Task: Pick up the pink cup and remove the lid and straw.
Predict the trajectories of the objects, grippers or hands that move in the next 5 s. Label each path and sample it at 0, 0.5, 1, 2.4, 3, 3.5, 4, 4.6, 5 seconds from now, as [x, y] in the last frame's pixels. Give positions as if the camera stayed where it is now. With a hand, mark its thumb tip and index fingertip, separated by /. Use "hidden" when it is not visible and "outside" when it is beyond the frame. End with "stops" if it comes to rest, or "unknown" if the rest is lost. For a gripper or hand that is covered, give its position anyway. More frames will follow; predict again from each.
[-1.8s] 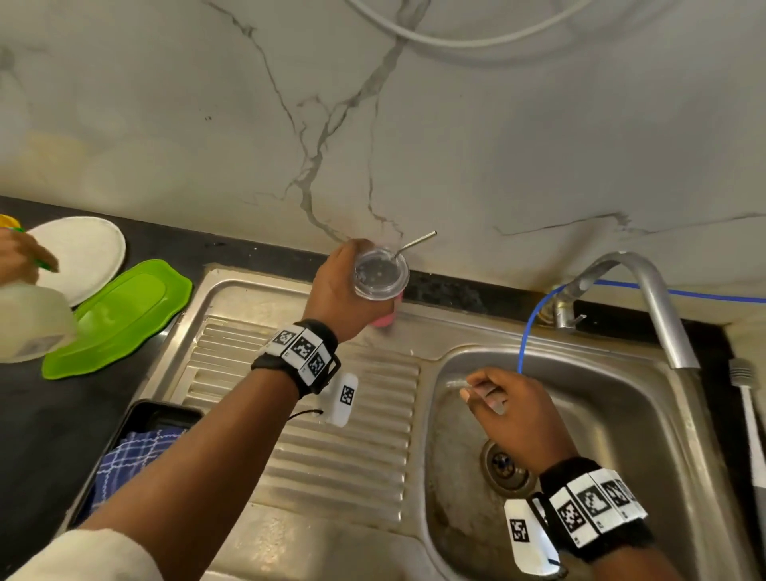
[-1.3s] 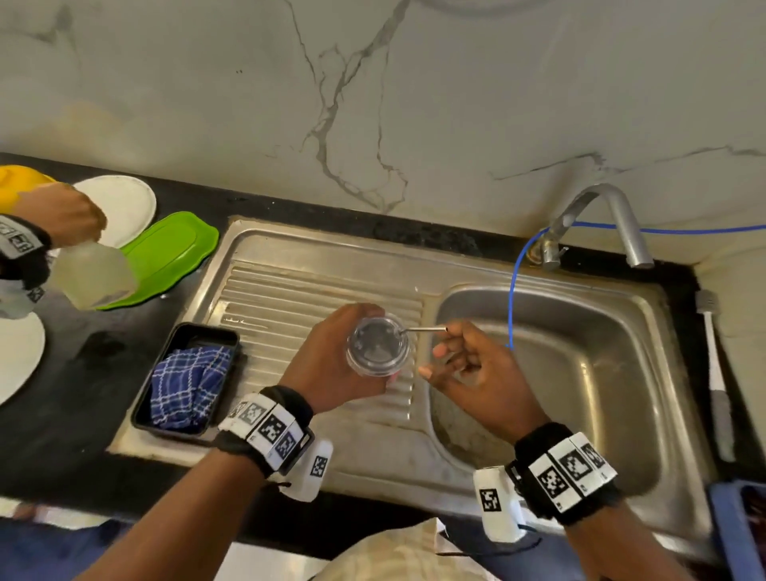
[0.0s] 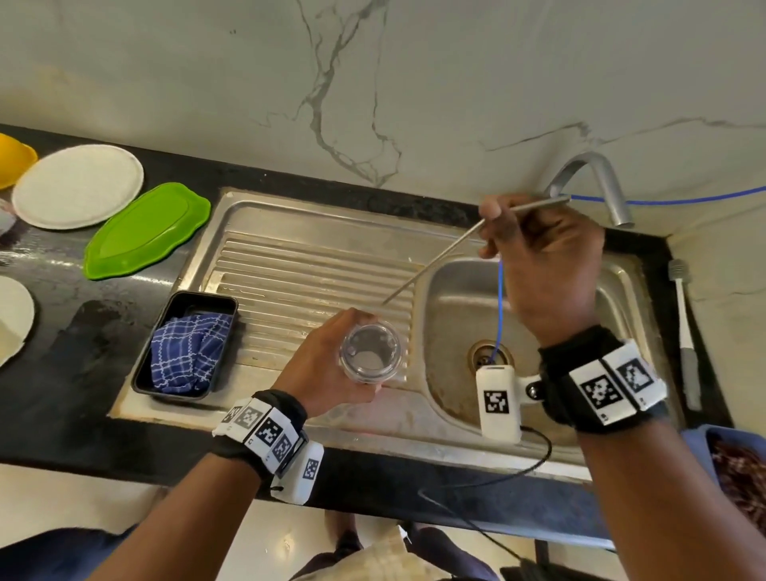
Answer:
clear plastic lid: [370, 351] [372, 350] [372, 350] [359, 352] [363, 353] [382, 327] [387, 282] [359, 301] [363, 301]
bent metal straw: [461, 240] [413, 290] [400, 300] [393, 302] stops
left hand: [379, 390]/[376, 325] [377, 391]/[376, 321] [375, 391]/[374, 323] [379, 378]/[376, 346] [377, 370]/[371, 351] [373, 403]/[375, 354] [372, 405]/[373, 337] stops
right hand: [493, 202]/[488, 216] [403, 274]/[418, 291] [390, 301]/[399, 311] [333, 376]/[357, 320] [343, 385]/[351, 319] [361, 357]/[369, 292] [369, 309]/[381, 255] [352, 326]/[348, 267] [383, 331]/[382, 290]

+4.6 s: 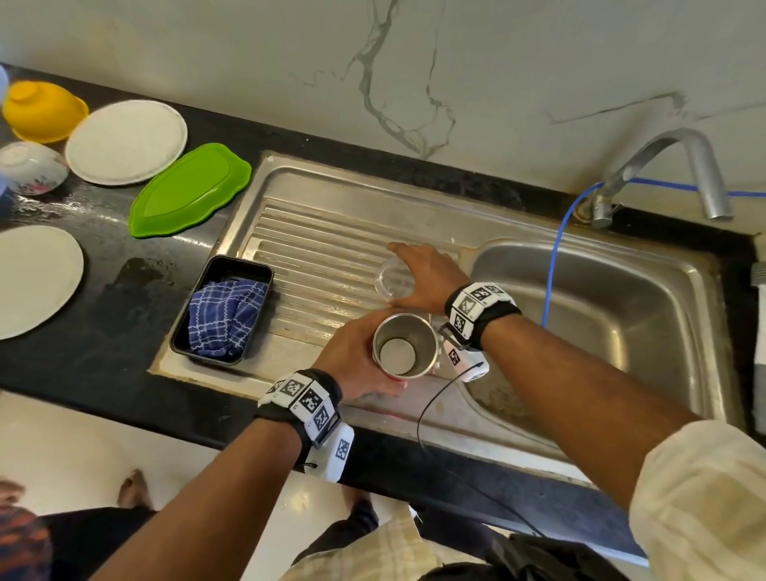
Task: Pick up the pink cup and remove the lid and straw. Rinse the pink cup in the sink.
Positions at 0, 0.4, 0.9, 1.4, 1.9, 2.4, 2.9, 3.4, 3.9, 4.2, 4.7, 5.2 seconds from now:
pink cup: [405, 347] [403, 347] [440, 345] [552, 375] [634, 379] [634, 386] [643, 371] [645, 358] [641, 357] [640, 341] [638, 305] [643, 291]
metal tap handle: [602, 214] [602, 214] [602, 214] [602, 214] [602, 214] [602, 214] [602, 214] [602, 214] [602, 214] [602, 214] [616, 201] [617, 206]
left hand: [403, 391]/[408, 319] [400, 388]/[409, 322] [456, 394]/[450, 328] [529, 417]/[516, 337] [451, 337]/[466, 315] [452, 332]/[469, 311] [460, 330]/[473, 307] [456, 331]/[473, 309] [455, 336]/[475, 308] [476, 332]/[484, 301] [642, 205]/[632, 202] [613, 203]/[616, 216]
right hand: [387, 306]/[388, 244] [420, 315]/[423, 271] [432, 406]/[461, 331] [524, 409]/[564, 352] [607, 398]/[648, 365] [610, 380]/[641, 364] [620, 369]/[656, 350] [627, 362]/[656, 336] [626, 366]/[648, 342] [616, 352]/[647, 316] [610, 322]/[644, 288] [616, 308]/[648, 272]

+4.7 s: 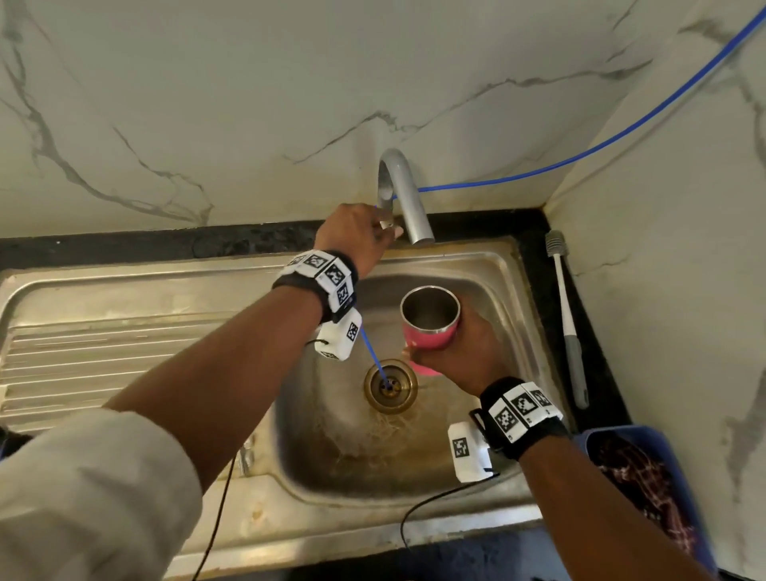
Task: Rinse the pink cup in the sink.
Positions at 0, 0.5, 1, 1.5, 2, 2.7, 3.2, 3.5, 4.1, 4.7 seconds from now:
pink cup: [430, 326] [429, 311] [423, 317] [418, 297] [429, 291] [400, 295] [412, 298] [398, 299] [407, 297] [432, 292]
left hand: [392, 228]/[391, 224] [377, 229]/[383, 241] [407, 276]/[411, 278] [420, 328]/[399, 281] [457, 299]/[421, 263] [376, 270]/[370, 288] [400, 319]/[382, 278] [383, 292]/[376, 285] [387, 277]/[385, 282] [443, 303]/[415, 249]
right hand: [405, 355]/[434, 304] [404, 339]/[432, 287] [400, 326]/[431, 288] [447, 277]/[435, 291] [457, 296]/[418, 323] [440, 262]/[422, 272] [437, 269]/[431, 278] [413, 281]/[427, 267] [425, 277]/[440, 256] [462, 283]/[416, 308]

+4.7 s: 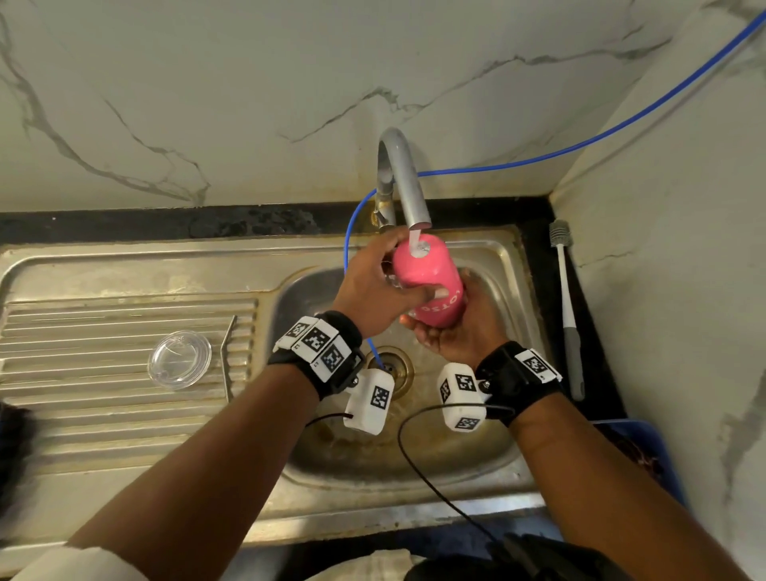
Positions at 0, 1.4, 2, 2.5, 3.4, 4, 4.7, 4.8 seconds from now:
pink cup: [429, 279] [402, 282] [413, 280] [398, 275] [406, 309] [412, 293] [394, 297] [393, 302]
left hand: [439, 290]/[412, 233] [393, 294]/[383, 246] [428, 278]/[402, 242] [360, 257]/[380, 281] [415, 359]/[393, 300] [374, 346]/[363, 311] [391, 342]/[375, 291] [394, 342]/[373, 297]
right hand: [460, 271]/[413, 294] [387, 340]/[425, 260] [393, 318]/[417, 283] [385, 292]/[425, 242] [380, 316]/[414, 272] [386, 314]/[418, 263] [379, 325]/[405, 268] [386, 308]/[404, 273]

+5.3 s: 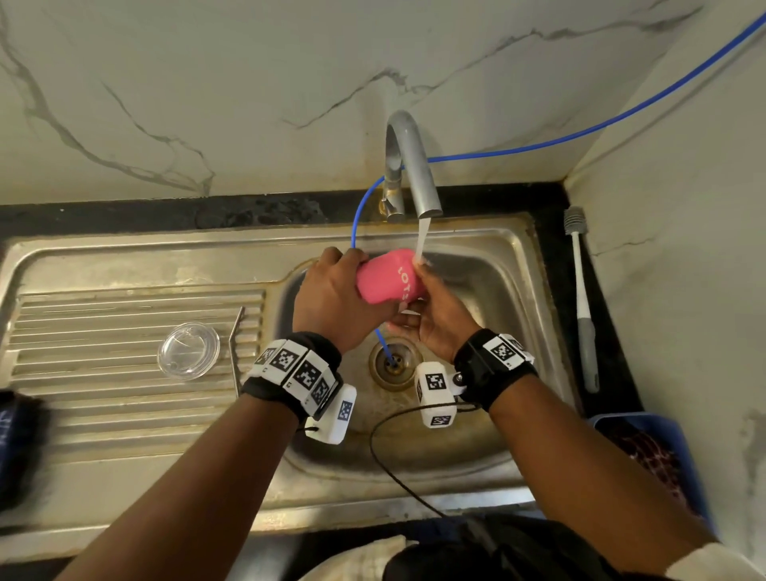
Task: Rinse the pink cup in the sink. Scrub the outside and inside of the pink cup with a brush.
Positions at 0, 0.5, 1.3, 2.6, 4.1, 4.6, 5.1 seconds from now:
pink cup: [390, 279] [418, 288] [429, 280] [426, 315] [358, 301] [341, 290] [332, 298]
white and grey bottle brush: [582, 300] [582, 300] [582, 300] [582, 300] [453, 347] [407, 344] [395, 359]
left hand: [399, 304]/[367, 264] [411, 333]/[390, 288] [380, 248]/[379, 202] [446, 305]/[424, 302] [386, 317]/[350, 273] [367, 305]/[336, 262] [356, 315]/[332, 268]
right hand: [415, 261]/[396, 282] [394, 316]/[426, 264] [406, 316]/[432, 253] [442, 266]/[425, 298] [489, 397]/[485, 366] [444, 414]/[436, 369] [427, 432]/[422, 387]

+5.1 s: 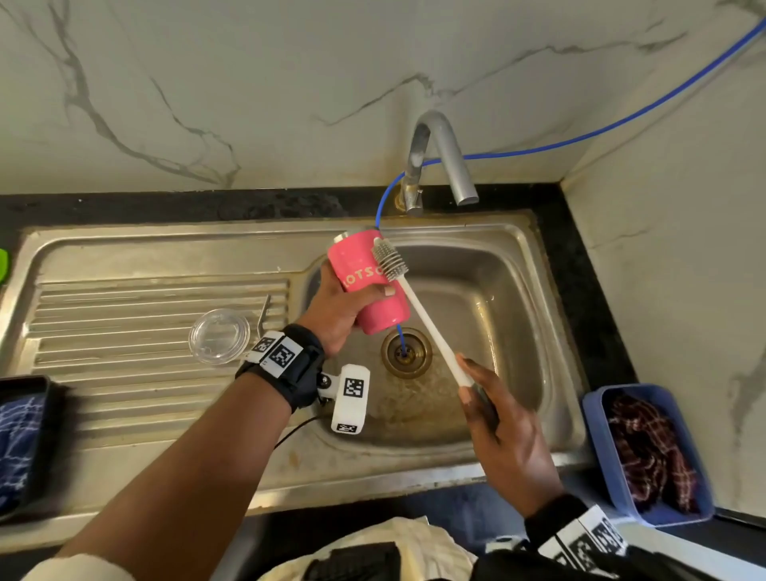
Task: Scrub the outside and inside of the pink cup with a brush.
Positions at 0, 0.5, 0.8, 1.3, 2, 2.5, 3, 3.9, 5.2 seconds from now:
pink cup: [367, 281] [370, 285] [373, 287] [386, 296] [356, 283] [351, 282] [352, 278] [354, 275] [367, 284]
white and grey bottle brush: [436, 333] [446, 332] [443, 321] [429, 305] [437, 330] [432, 331] [430, 327] [433, 325] [434, 315]
left hand: [395, 295]/[362, 255] [399, 298]/[362, 253] [399, 299]/[359, 255] [413, 309]/[370, 264] [383, 292]/[339, 252] [370, 294]/[333, 253] [373, 291]/[337, 248] [379, 291]/[341, 255] [380, 297]/[350, 253]
right hand: [465, 398]/[458, 359] [479, 398]/[470, 360] [475, 384]/[464, 348] [461, 368]/[454, 332] [475, 395]/[466, 358] [469, 395]/[459, 358] [465, 392]/[454, 356] [466, 390]/[457, 353] [461, 376]/[455, 342]

